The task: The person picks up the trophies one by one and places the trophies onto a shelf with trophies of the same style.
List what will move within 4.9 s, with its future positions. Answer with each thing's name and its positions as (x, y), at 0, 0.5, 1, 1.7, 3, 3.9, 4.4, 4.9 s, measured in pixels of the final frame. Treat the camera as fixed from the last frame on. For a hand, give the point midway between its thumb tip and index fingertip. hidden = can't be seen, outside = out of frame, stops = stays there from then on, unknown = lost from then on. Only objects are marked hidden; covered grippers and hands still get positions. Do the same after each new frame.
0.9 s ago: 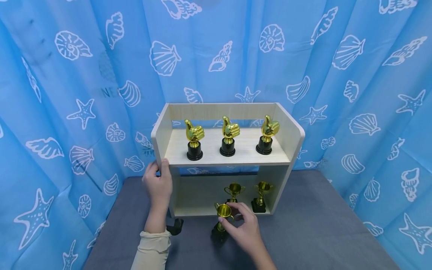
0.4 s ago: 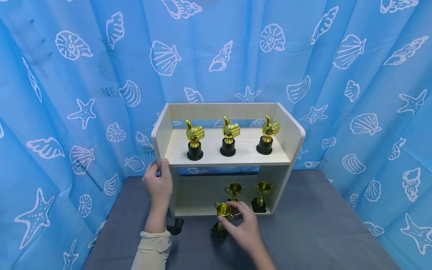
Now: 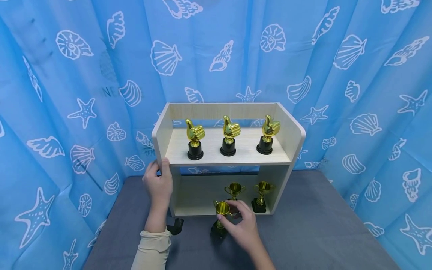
gold cup trophy with black base: (221, 219) (218, 217) (217, 216) (217, 214) (213, 213) (210, 211) (209, 209) (208, 207)
right hand: (225, 209) (223, 208) (221, 206) (220, 205) (216, 203) (213, 202) (212, 199) (211, 197)

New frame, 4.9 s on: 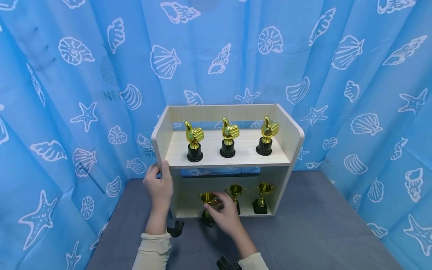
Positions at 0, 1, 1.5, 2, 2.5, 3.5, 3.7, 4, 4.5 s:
gold cup trophy with black base: (208, 208) (206, 204) (206, 203) (204, 202) stops
right hand: (211, 199) (209, 194) (209, 192) (209, 191) (208, 190) (206, 191) (206, 190) (208, 189) (209, 188)

